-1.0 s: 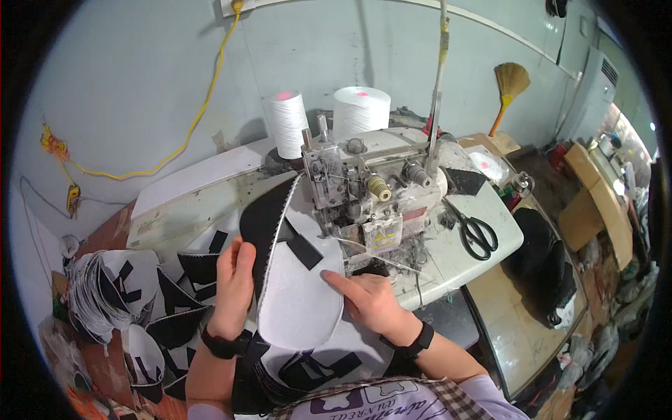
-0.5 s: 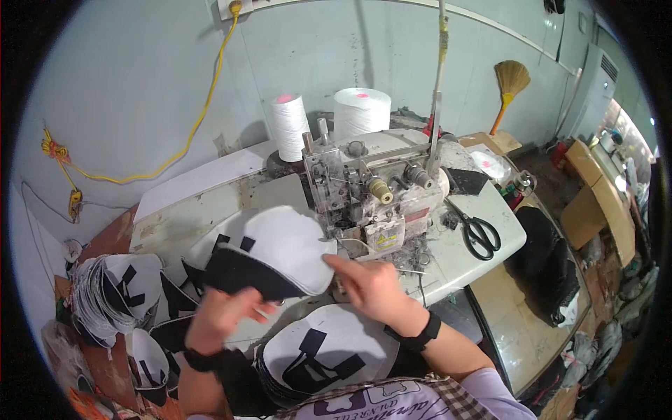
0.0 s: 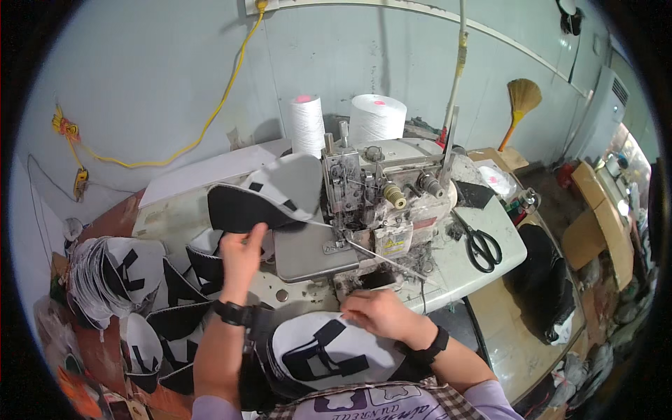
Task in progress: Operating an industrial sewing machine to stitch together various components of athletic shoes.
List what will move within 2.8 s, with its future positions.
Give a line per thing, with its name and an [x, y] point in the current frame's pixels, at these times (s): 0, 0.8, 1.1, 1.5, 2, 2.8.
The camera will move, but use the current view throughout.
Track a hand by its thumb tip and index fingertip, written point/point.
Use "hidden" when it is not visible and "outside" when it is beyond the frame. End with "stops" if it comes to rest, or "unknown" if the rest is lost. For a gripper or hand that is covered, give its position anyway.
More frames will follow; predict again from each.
black and white fabric shoe piece: [268, 196] [199, 249] [199, 249] hidden hidden hidden
black and white fabric shoe piece: [334, 350] [287, 229] [290, 263] [226, 241] stops
black and white fabric shoe piece: hidden [335, 346] [335, 346] [301, 218] [320, 271] [285, 248]
left hand: [268, 230]/[265, 242] [228, 200]/[253, 199] [265, 310]/[264, 293] [285, 301]/[294, 302] [260, 241]/[290, 249] [311, 284]/[314, 276]
right hand: [349, 318]/[349, 311] [340, 276]/[324, 266] [345, 284]/[329, 270] [361, 303]/[345, 286] [359, 298]/[345, 272] [350, 312]/[351, 299]

